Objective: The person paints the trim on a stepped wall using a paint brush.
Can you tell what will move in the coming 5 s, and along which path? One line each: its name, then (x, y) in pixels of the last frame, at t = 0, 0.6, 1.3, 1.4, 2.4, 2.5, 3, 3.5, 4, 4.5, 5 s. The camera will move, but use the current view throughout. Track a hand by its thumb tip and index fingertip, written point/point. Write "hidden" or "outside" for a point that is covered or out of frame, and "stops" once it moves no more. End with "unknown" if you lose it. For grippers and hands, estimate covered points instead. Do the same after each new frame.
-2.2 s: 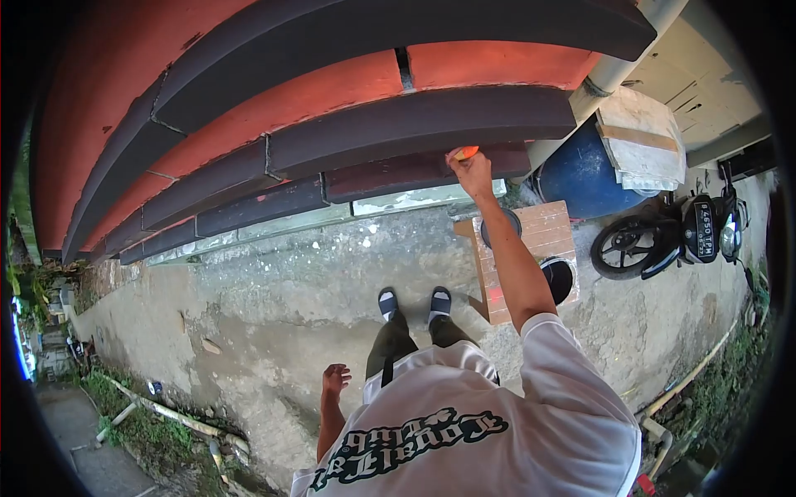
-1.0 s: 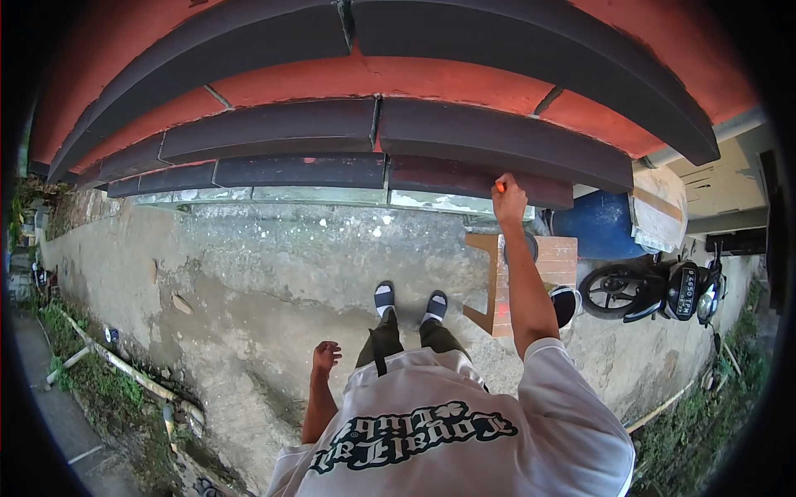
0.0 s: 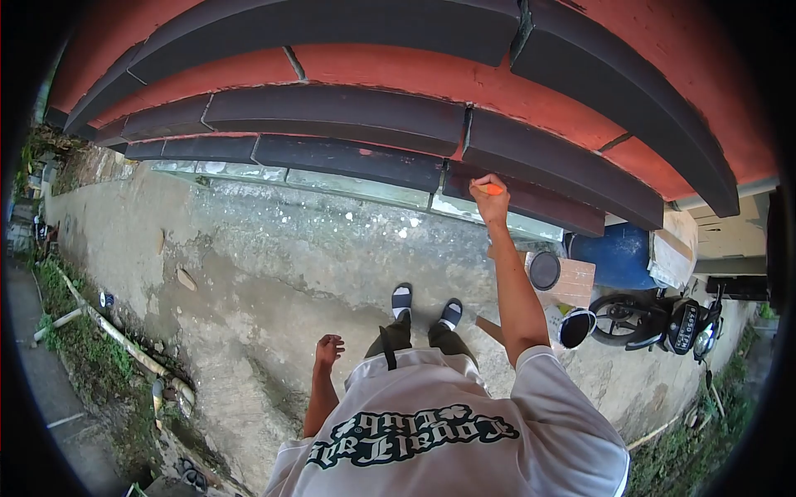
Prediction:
paint brush with orange handle: (486, 188) (475, 182) (459, 177) (470, 179) (496, 174) (470, 169) (511, 183) (539, 191) (593, 213) (567, 199) (618, 221)
left hand: (337, 336)/(341, 337) (334, 338)/(339, 338) (335, 336)/(340, 337) (335, 334)/(340, 334) (341, 339)/(345, 341) (346, 343)/(350, 344) (359, 352)/(363, 353) (394, 344)/(397, 345) (400, 353)/(402, 354) (410, 345)/(412, 344) (405, 353)/(407, 354)
right hand: (472, 187)/(478, 183) (464, 182)/(468, 179) (451, 176)/(454, 173) (457, 177)/(460, 175) (494, 173)/(501, 166) (470, 171)/(475, 162) (506, 173)/(511, 177) (538, 194)/(542, 193) (587, 212)/(590, 211) (564, 198)/(566, 198) (617, 218)/(619, 219)

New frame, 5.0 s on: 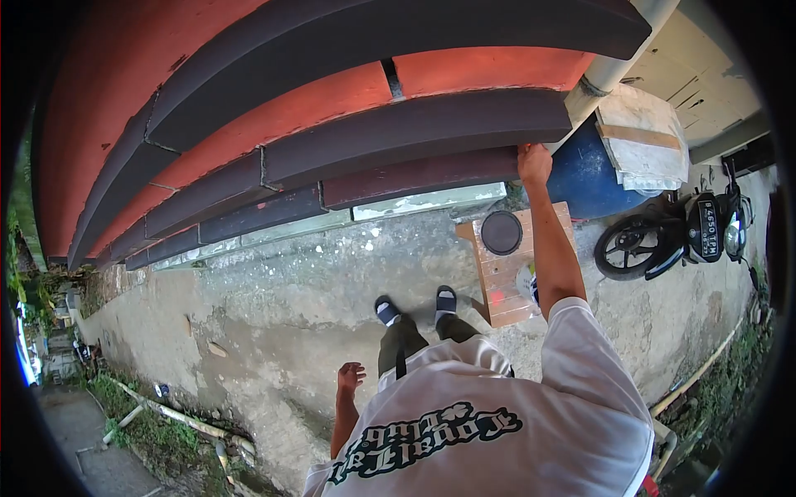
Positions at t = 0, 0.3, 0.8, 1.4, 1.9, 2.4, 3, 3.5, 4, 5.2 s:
paint brush with orange handle: (527, 148) (458, 157) (507, 156) (479, 154) (418, 157) (518, 142) (388, 166) (348, 172) (395, 164) (318, 206)
left hand: (355, 363)/(360, 364) (359, 359)/(364, 359) (375, 356)/(377, 355) (388, 354)/(389, 355) (403, 357)/(404, 357) (405, 350)/(406, 351) (411, 352)/(412, 351) (402, 356)/(402, 354) (397, 359)/(397, 358) (386, 361)/(387, 360)
right hand: (522, 145)/(527, 145) (452, 158)/(456, 157) (502, 161)/(508, 153) (466, 156)/(471, 158) (411, 161)/(415, 156) (511, 143)/(519, 140) (376, 170)/(382, 169) (347, 180)/(347, 170) (382, 167)/(392, 165) (312, 207)/(315, 205)

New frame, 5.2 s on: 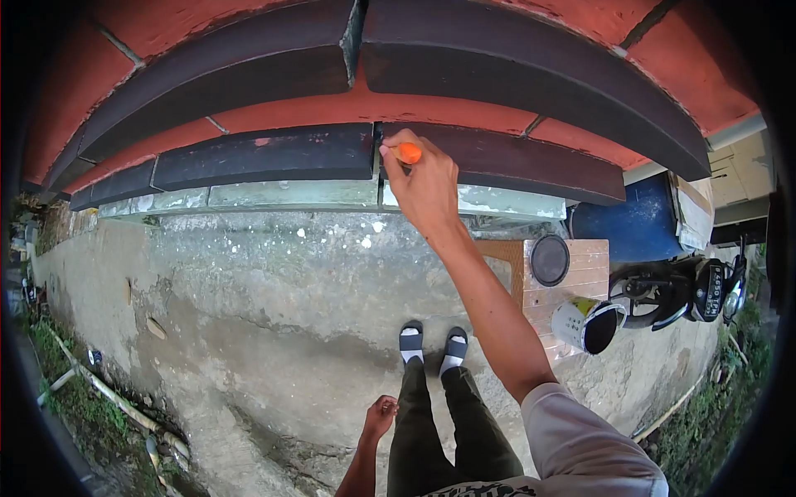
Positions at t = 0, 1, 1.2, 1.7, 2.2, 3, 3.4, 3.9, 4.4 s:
paint brush with orange handle: (402, 152) (445, 153) (523, 166) (602, 195) (615, 235) (622, 244) (548, 234) (570, 234) (621, 241)
left hand: (395, 403)/(395, 401) (402, 390)/(401, 389) (409, 383)/(407, 382) (410, 385)/(408, 385) (445, 393)/(446, 395) (463, 398)/(454, 399) (416, 402)/(415, 398) (429, 394)/(430, 392) (447, 400)/(447, 398)
right hand: (390, 151)/(396, 148) (433, 154)/(436, 154) (507, 161)/(505, 163) (599, 187)/(603, 184) (610, 228)/(612, 224) (618, 241)/(618, 234) (544, 247)/(543, 240) (561, 244)/(564, 235) (615, 241)/(616, 233)

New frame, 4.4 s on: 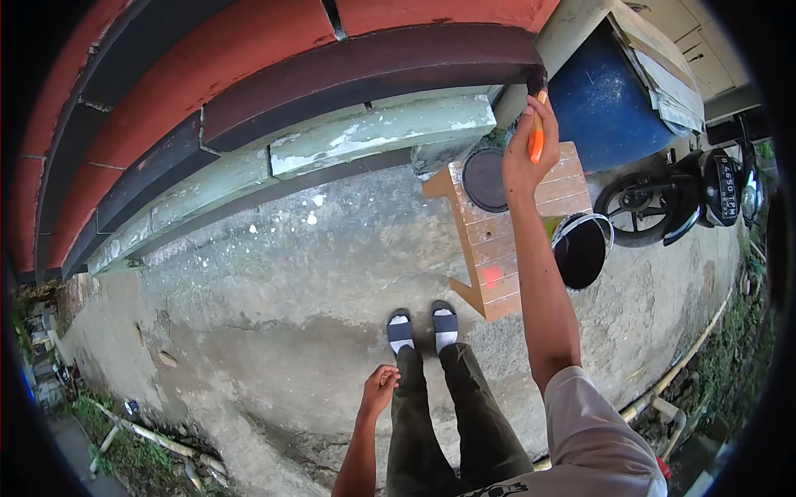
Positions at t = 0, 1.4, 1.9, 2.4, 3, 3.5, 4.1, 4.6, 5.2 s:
paint brush with orange handle: (539, 108) (498, 106) (567, 103) (571, 112) (563, 107) (527, 115) (534, 119) (555, 119) (504, 110)
left hand: (395, 374)/(396, 370) (394, 373)/(395, 370) (405, 381)/(407, 379) (406, 374)/(409, 372) (407, 376)/(409, 374) (406, 376)/(408, 374) (394, 377)/(396, 375) (392, 379)/(394, 377) (381, 384)/(383, 381)
right hand: (526, 110)/(526, 100) (490, 112)/(484, 103) (561, 108)/(557, 98) (556, 117)/(554, 109) (557, 114)/(554, 106) (519, 125)/(517, 116) (526, 118)/(523, 109) (542, 119)/(540, 110) (489, 117)/(486, 105)

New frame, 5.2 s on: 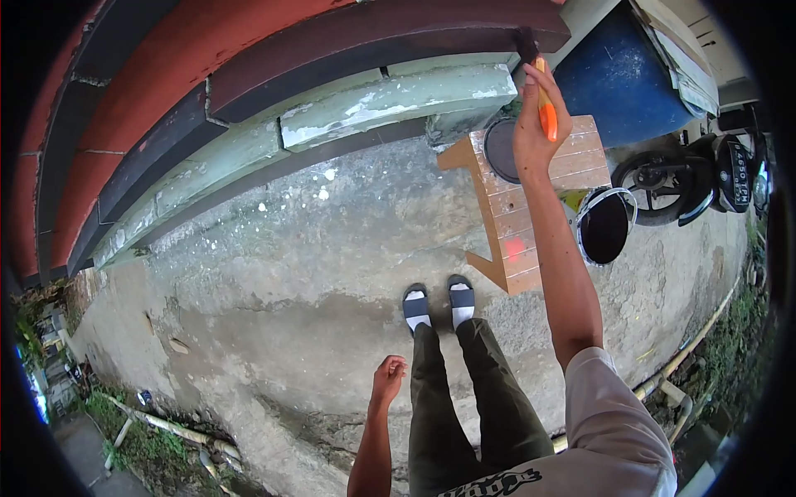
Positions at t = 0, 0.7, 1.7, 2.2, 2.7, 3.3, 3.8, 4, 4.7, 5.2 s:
paint brush with orange handle: (540, 75) (478, 76) (322, 112) (345, 102) (400, 89) (491, 112) (637, 241) (609, 225) (606, 221) (639, 253)
left hand: (401, 363)/(403, 360) (384, 371)/(385, 368) (376, 368)/(378, 365) (376, 372)/(378, 369) (379, 372)/(381, 370) (387, 372)/(388, 371) (410, 362)/(410, 361) (422, 360)/(422, 358) (442, 360)/(444, 358) (448, 342)/(452, 346)
right hand: (525, 80)/(521, 68) (463, 84)/(458, 73) (324, 132)/(313, 132) (339, 116)/(331, 118) (393, 103)/(383, 105) (484, 120)/(485, 119) (641, 241)/(641, 237) (601, 221)/(602, 219) (601, 218)/(600, 216) (654, 260)/(645, 249)

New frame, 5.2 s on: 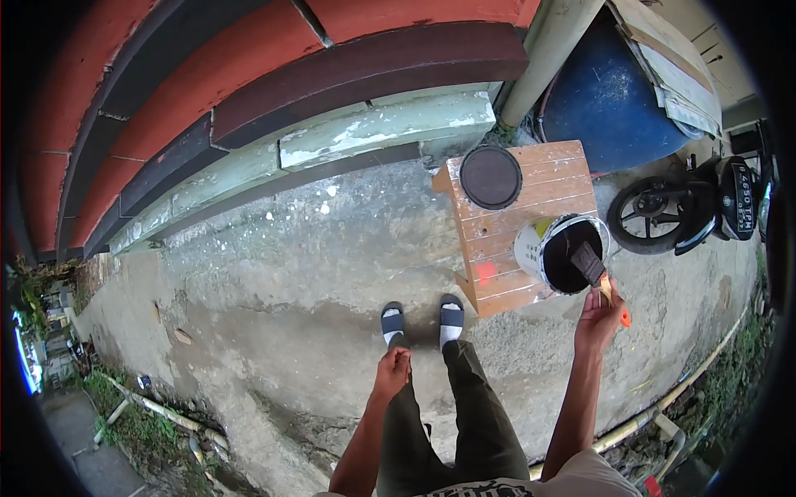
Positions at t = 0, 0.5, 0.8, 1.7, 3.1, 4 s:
paint brush with orange handle: (603, 283) (443, 162) (365, 127) (275, 156) (227, 174) (249, 165)
left hand: (406, 353)/(411, 357) (377, 367)/(363, 373) (354, 371)/(347, 373) (336, 367)/(328, 369) (309, 373)/(299, 373) (312, 378)/(301, 380)
right hand: (619, 292)/(611, 279) (451, 161)/(449, 148) (354, 130)/(356, 119) (281, 171)/(268, 165) (232, 185)/(223, 187) (248, 170)/(241, 169)

